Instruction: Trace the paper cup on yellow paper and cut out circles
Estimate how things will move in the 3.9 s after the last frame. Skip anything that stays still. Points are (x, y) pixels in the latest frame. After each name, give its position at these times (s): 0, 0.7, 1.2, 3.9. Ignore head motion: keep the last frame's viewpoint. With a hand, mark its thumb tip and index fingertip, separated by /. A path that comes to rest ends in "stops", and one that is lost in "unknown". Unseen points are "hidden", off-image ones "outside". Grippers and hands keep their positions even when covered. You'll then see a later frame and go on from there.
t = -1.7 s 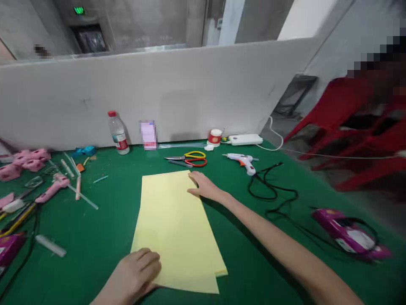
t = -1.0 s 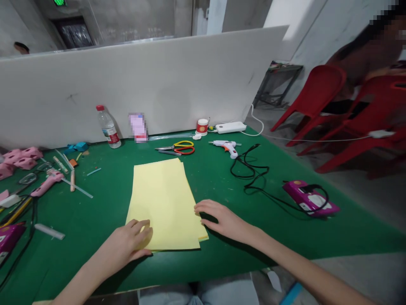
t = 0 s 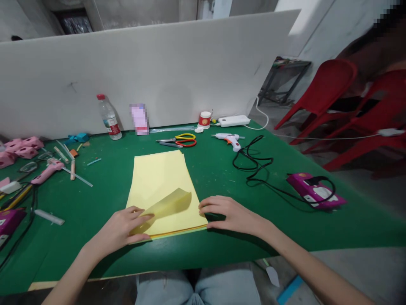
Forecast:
pale yellow paper sheet: (162, 188) (162, 183) (153, 174) (173, 190)
left hand: (148, 235)/(154, 218) (152, 216)/(155, 195) (110, 185)/(112, 177) (146, 228)/(152, 221)
right hand: (206, 227)/(199, 217) (190, 196)/(185, 200) (203, 155)/(191, 145) (189, 146)/(189, 142)

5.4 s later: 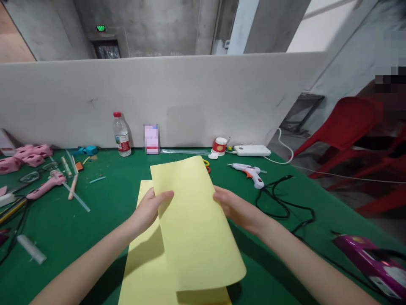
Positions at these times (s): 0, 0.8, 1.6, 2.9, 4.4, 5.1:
pale yellow paper sheet: (195, 225) (199, 225) (200, 226) (198, 228) (200, 229) (193, 239)
left hand: (175, 192)/(178, 186) (179, 199)/(183, 210) (173, 199)/(185, 185) (180, 211)/(185, 185) (178, 205)/(186, 183) (160, 209)/(158, 190)
right hand: (207, 195)/(196, 186) (209, 217)/(201, 206) (210, 222)/(206, 214) (208, 221)/(201, 214) (209, 221)/(198, 209) (210, 213)/(214, 225)

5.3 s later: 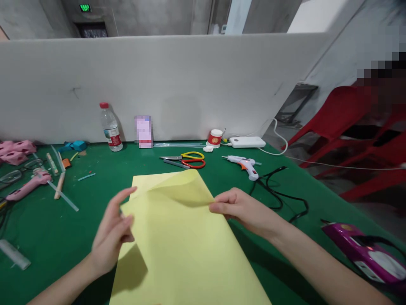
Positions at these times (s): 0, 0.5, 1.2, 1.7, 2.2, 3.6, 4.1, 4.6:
pale yellow paper sheet: (187, 241) (199, 297) (126, 291) (170, 298) (166, 290) (192, 282) (189, 271) (190, 274)
left hand: (127, 208)/(128, 187) (178, 270)/(161, 252) (127, 262)/(104, 238) (158, 266)/(131, 243) (157, 264)/(130, 249) (171, 244)/(174, 255) (174, 229)/(173, 229) (172, 230)/(174, 238)
right hand: (207, 209)/(211, 221) (178, 259)/(183, 253) (226, 251)/(233, 262) (189, 262)/(193, 279) (193, 248)/(191, 261) (211, 237)/(209, 253) (210, 228)/(210, 242) (193, 228)/(192, 235)

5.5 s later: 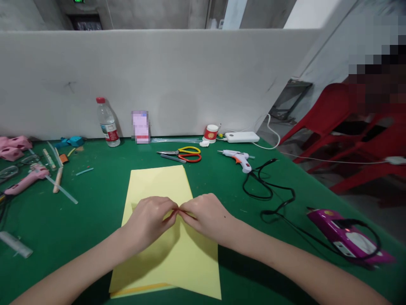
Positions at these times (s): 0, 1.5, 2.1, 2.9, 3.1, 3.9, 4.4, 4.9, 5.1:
pale yellow paper sheet: (178, 247) (186, 222) (186, 225) (184, 235) (185, 233) (179, 233) (177, 231) (172, 238) (175, 233)
left hand: (173, 211)/(177, 214) (173, 194)/(173, 201) (168, 195)/(172, 201) (170, 206)/(174, 211) (172, 208)/(175, 214) (162, 206)/(169, 209) (153, 210)/(160, 207) (172, 209)/(180, 209) (162, 202)/(167, 204)
right hand: (182, 211)/(187, 222) (184, 189)/(182, 192) (185, 190)/(181, 194) (177, 203)/(174, 207) (177, 203)/(175, 208) (189, 198)/(188, 204) (199, 203)/(195, 191) (191, 213)/(186, 219) (200, 214)/(192, 219)

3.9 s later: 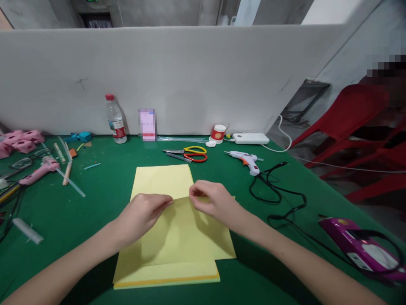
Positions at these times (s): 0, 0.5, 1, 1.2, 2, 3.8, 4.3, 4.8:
pale yellow paper sheet: (183, 230) (181, 228) (176, 235) (179, 230) (180, 202) (190, 192) (198, 156) (199, 169)
left hand: (167, 203)/(173, 206) (158, 206)/(165, 204) (177, 206)/(185, 207) (167, 199)/(171, 201) (170, 207)/(164, 223) (174, 159)/(185, 165) (179, 162)/(181, 154) (167, 156)/(174, 145)
right hand: (194, 197)/(193, 202) (204, 202)/(201, 190) (195, 212)/(191, 217) (205, 213)/(197, 218) (203, 189)/(199, 182) (202, 163)/(196, 160) (215, 151)/(225, 132) (229, 142)/(225, 137)

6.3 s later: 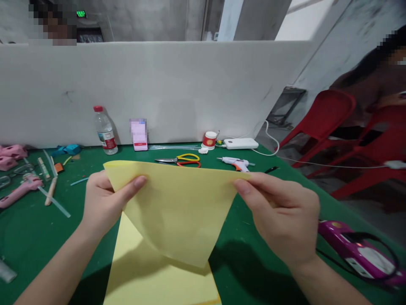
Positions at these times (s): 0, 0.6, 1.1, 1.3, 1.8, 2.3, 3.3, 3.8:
pale yellow paper sheet: (178, 212) (178, 213) (179, 212) (180, 212) (198, 196) (182, 219) (172, 283) (197, 280)
left hand: (142, 181)/(141, 180) (144, 181)/(143, 181) (143, 181)/(142, 182) (144, 181)/(143, 183) (155, 177)/(165, 174) (158, 181)/(158, 192) (175, 244)/(157, 251) (166, 235)/(160, 250)
right hand: (231, 182)/(226, 192) (233, 181)/(229, 192) (236, 180)/(228, 194) (235, 179)/(226, 194) (255, 148)/(252, 147) (238, 153)/(232, 148) (204, 211)/(202, 214) (202, 231)/(212, 247)

